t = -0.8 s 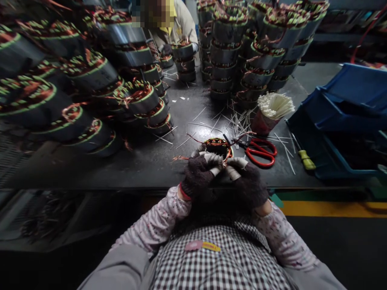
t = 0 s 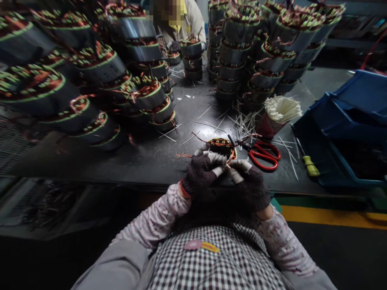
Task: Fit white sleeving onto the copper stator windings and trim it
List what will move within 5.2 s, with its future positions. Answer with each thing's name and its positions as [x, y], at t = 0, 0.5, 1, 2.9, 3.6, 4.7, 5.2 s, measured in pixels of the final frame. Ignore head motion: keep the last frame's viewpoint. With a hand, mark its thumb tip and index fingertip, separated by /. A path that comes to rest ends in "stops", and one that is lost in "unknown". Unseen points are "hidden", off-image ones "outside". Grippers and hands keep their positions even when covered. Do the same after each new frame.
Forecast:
white sleeve piece: hidden hidden hidden [227, 177] [233, 184] [254, 152] [256, 152]
left hand: [225, 166]/[226, 164] [226, 167]/[227, 159] [222, 170]/[225, 158] [224, 166]/[229, 155] [229, 169]/[228, 156] [229, 166]/[231, 164] [231, 167]/[233, 165]
right hand: [229, 168]/[226, 166] [235, 168]/[232, 171] [250, 130]/[244, 133] [233, 215]/[229, 204] [243, 220]/[236, 211] [237, 171]/[234, 168] [239, 172]/[232, 170]

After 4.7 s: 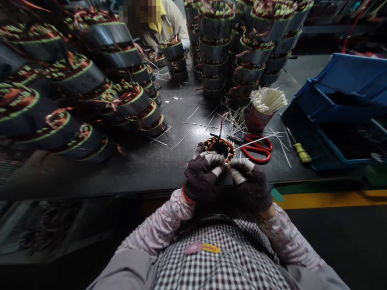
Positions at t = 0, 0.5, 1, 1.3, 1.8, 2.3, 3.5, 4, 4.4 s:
white sleeve piece: [245, 146] [246, 146] [244, 161] [243, 168] [243, 168] hidden hidden hidden hidden
white sleeve piece: hidden hidden hidden hidden hidden [225, 180] [224, 178] [228, 194] [219, 167]
left hand: [222, 163]/[224, 160] [224, 164]/[225, 161] [222, 170]/[226, 164] [211, 169]/[221, 163] [214, 163]/[218, 161] [213, 160]/[221, 145] [214, 164]/[217, 151] [214, 166]/[218, 155] [214, 160]/[212, 150]

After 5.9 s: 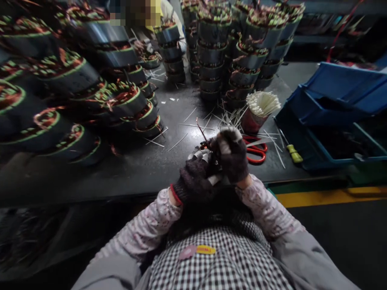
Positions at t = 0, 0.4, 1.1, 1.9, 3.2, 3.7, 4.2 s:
copper-wound stator: [210, 155] [215, 154] [209, 154] [210, 154] [201, 121] stops
copper-wound stator: [126, 104] [126, 104] [126, 104] [126, 104] [123, 101] [186, 152] [208, 156]
red-handled scissors: [253, 150] [244, 149] [240, 170] [237, 159] [241, 145] [242, 144] [249, 144]
left hand: [217, 168]/[216, 151] [211, 168]/[206, 158] [205, 171]/[200, 153] [205, 170]/[199, 151] [136, 95]/[118, 94] [192, 169]/[181, 155] [202, 175]/[206, 163]

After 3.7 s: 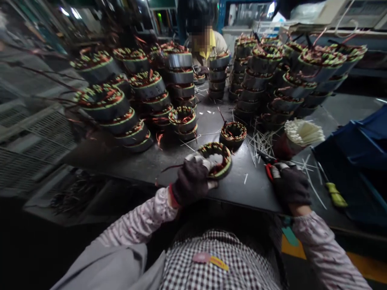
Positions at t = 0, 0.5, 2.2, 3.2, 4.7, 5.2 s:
copper-wound stator: [213, 161] [236, 171] [240, 170] stops
red-handled scissors: [270, 168] [281, 170] stops
left hand: [216, 178]/[210, 163] [228, 187]/[234, 176] [241, 178]/[241, 172] [247, 181]/[249, 180] [241, 183]/[242, 181] [239, 176]/[239, 167]
right hand: [272, 167]/[273, 169] [245, 190]/[242, 177] unknown

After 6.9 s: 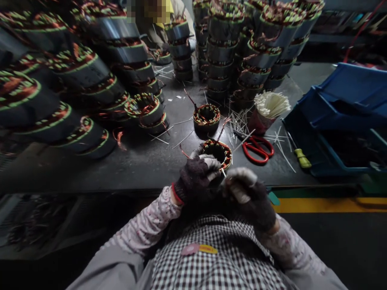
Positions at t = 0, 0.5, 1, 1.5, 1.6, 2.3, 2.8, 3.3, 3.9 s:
white sleeve piece: [223, 172] [224, 154] hidden hidden hidden hidden hidden hidden hidden
white sleeve piece: hidden hidden [255, 123] [235, 181] [232, 181] [226, 163] hidden hidden hidden
left hand: [219, 171]/[219, 172] [225, 165]/[225, 165] [209, 159]/[218, 163] [217, 162]/[221, 154] [218, 162]/[221, 152] [218, 161]/[220, 154] [220, 163]/[222, 162] [221, 164]/[224, 162] [223, 171]/[225, 169]
right hand: [224, 171]/[221, 171] [267, 118]/[270, 116] [276, 118]/[273, 117] [243, 212]/[243, 203] [241, 209]/[242, 199] [229, 173]/[230, 170] [228, 167]/[226, 164] [227, 166]/[221, 163] [231, 147]/[225, 146]

